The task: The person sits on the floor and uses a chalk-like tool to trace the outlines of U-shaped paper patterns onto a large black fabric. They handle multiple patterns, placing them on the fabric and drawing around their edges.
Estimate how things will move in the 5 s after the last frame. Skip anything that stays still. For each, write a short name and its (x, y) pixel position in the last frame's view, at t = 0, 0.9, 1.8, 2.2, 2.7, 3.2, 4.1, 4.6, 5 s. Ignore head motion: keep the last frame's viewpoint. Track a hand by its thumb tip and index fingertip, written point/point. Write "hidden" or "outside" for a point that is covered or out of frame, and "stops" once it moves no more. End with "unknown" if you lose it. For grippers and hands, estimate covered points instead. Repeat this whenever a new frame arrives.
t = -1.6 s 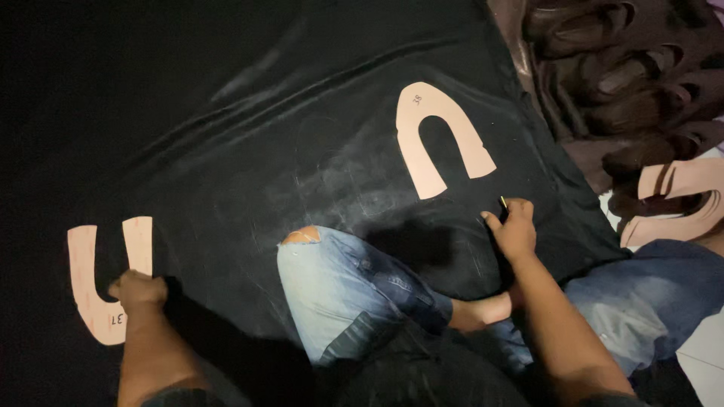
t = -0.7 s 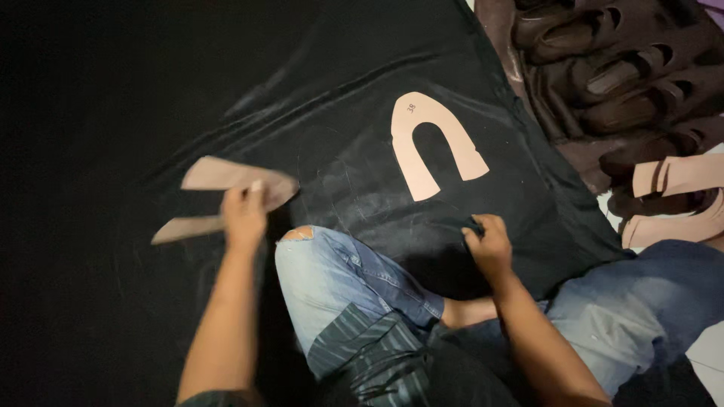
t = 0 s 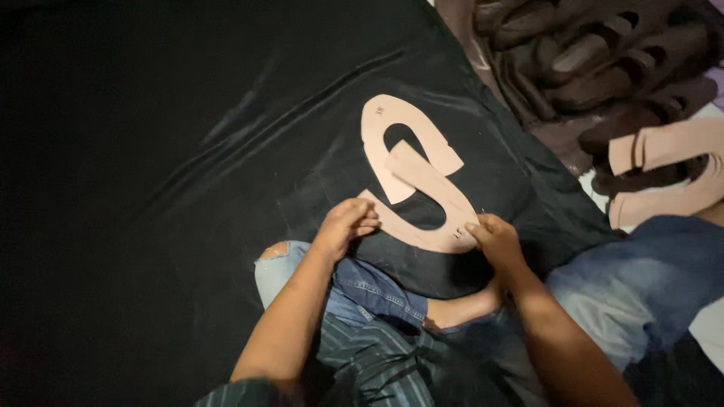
pink U-shaped paper pattern marked 37: (439, 236) (440, 233) (447, 206) (463, 189) (459, 193) (461, 194) stops
small thin yellowish marking tool: (483, 214) (473, 219) (479, 210) (494, 199) (492, 200) (496, 203) stops
left hand: (366, 204)/(372, 204) (379, 205)/(385, 208) (385, 210)/(388, 202) (409, 276)/(419, 253) (409, 278)/(417, 256) (410, 274)/(417, 253) (412, 267)/(418, 247) stops
right hand: (467, 226)/(467, 224) (454, 227)/(462, 229) (467, 216)/(470, 220) (478, 201)/(476, 198) (474, 199)/(481, 194) (481, 202)/(493, 195) stops

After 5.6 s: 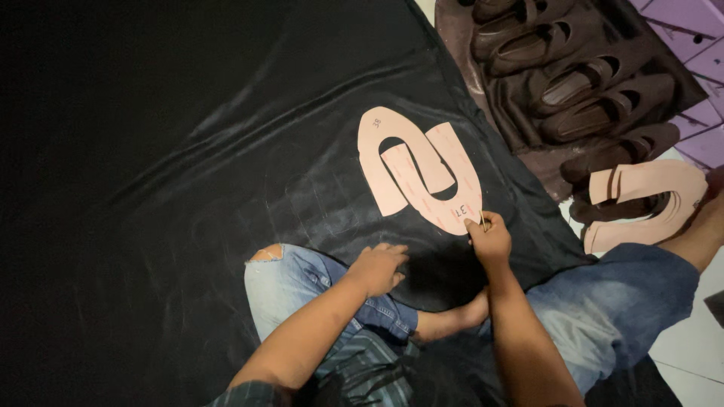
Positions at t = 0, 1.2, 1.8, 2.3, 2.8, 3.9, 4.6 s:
right hand: (467, 219)/(479, 214) (467, 220)/(477, 215) (474, 225)/(484, 221) (471, 228)/(482, 228) stops

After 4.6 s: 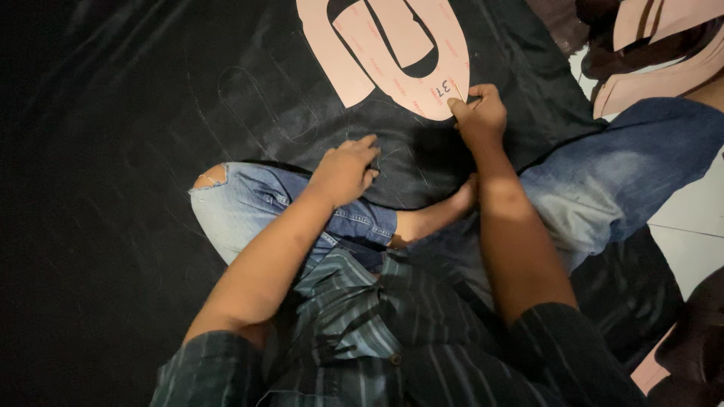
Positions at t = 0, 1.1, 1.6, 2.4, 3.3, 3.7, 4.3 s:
pink U-shaped paper pattern marked 37: (429, 87) (427, 88) (427, 88) (425, 89) (426, 90) (418, 92) (412, 92)
small thin yellowish marking tool: (462, 96) (460, 97) (461, 98) (465, 99) (472, 93) (445, 69) (437, 66)
left hand: (371, 175)/(377, 151) (332, 125)/(311, 92) (350, 133)/(344, 96) (353, 135)/(347, 99) (349, 132)/(327, 94) stops
right hand: (452, 101)/(469, 94) (449, 104)/(467, 96) (450, 103)/(467, 96) (447, 104)/(466, 95) (459, 101)/(466, 99) (432, 78)/(441, 62) (418, 84)/(435, 50)

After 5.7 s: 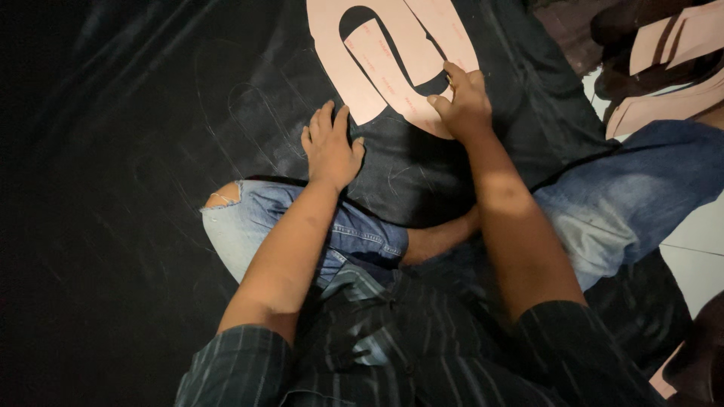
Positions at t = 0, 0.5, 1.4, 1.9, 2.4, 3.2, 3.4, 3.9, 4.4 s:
pink U-shaped paper pattern marked 37: (425, 107) (424, 107) (425, 108) (427, 101) (437, 96) (441, 99) (440, 101) (437, 108) (432, 110)
small thin yellowish marking tool: (451, 81) (450, 81) (451, 79) (450, 78) (474, 111) (478, 115) (480, 117) (465, 92) (456, 100)
left hand: (360, 143)/(343, 108) (359, 144)/(344, 109) (358, 143)/(356, 110) (358, 135)/(355, 102) (357, 132)/(354, 98) (356, 127)/(346, 94) (335, 110)/(318, 79) (352, 118)/(336, 81) (364, 129)/(349, 86)
right hand: (431, 102)/(447, 66) (431, 102)/(446, 67) (429, 101)/(450, 61) (426, 94)/(447, 57) (465, 114)/(475, 102) (467, 116)/(477, 106) (467, 119)/(478, 110) (451, 93)/(459, 83) (444, 104)/(451, 76)

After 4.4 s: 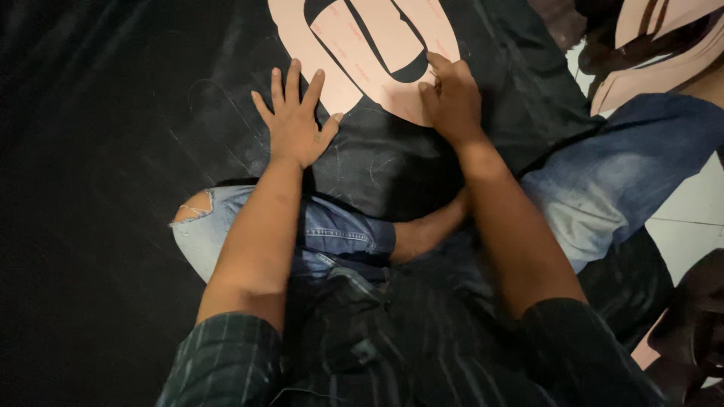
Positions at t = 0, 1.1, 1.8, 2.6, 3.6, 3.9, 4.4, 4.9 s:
small thin yellowish marking tool: (437, 81) (432, 70) (433, 71) (431, 71) (431, 71) (433, 70) (431, 70) (468, 75)
left hand: (341, 119)/(320, 73) (325, 105)/(298, 70) (327, 104)/(307, 70) (338, 115)/(319, 72) (338, 112)/(313, 69) (330, 109)/(305, 68) (330, 109)/(317, 71) (329, 108)/(320, 72)
right hand: (424, 87)/(430, 56) (426, 81)/(425, 51) (427, 82)/(428, 50) (423, 87)/(424, 48) (424, 87)/(425, 47) (427, 87)/(427, 48) (425, 87)/(425, 49) (447, 86)/(470, 64)

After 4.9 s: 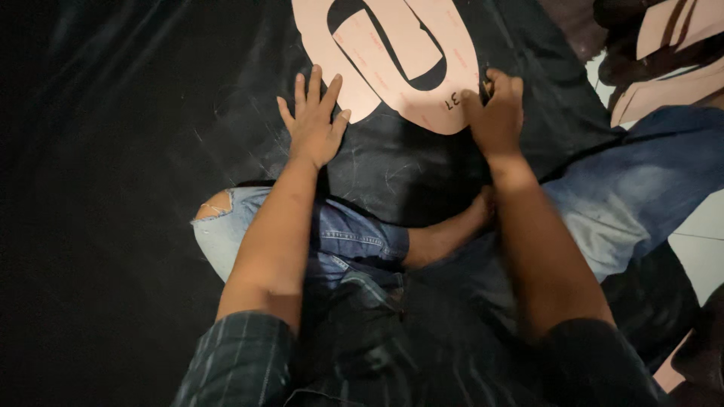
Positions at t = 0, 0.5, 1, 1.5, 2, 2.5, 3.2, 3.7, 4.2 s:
small thin yellowish marking tool: (486, 84) (492, 87) (498, 90) (504, 94) (358, 96) (350, 116) (350, 109) (337, 90) (317, 54)
left hand: (348, 114)/(340, 79) (348, 113)/(344, 82) (351, 115)/(346, 81) (352, 114)/(354, 87) (407, 139)/(371, 109) (425, 141)/(396, 118) (421, 138)/(411, 137) (391, 109)/(386, 89) (370, 91)/(366, 76)
right hand: (465, 94)/(489, 73) (442, 115)/(482, 83) (444, 107)/(487, 78) (476, 98)/(487, 94) (364, 87)/(364, 89) (344, 111)/(348, 114) (353, 104)/(353, 105) (338, 86)/(337, 85) (322, 43)/(319, 48)

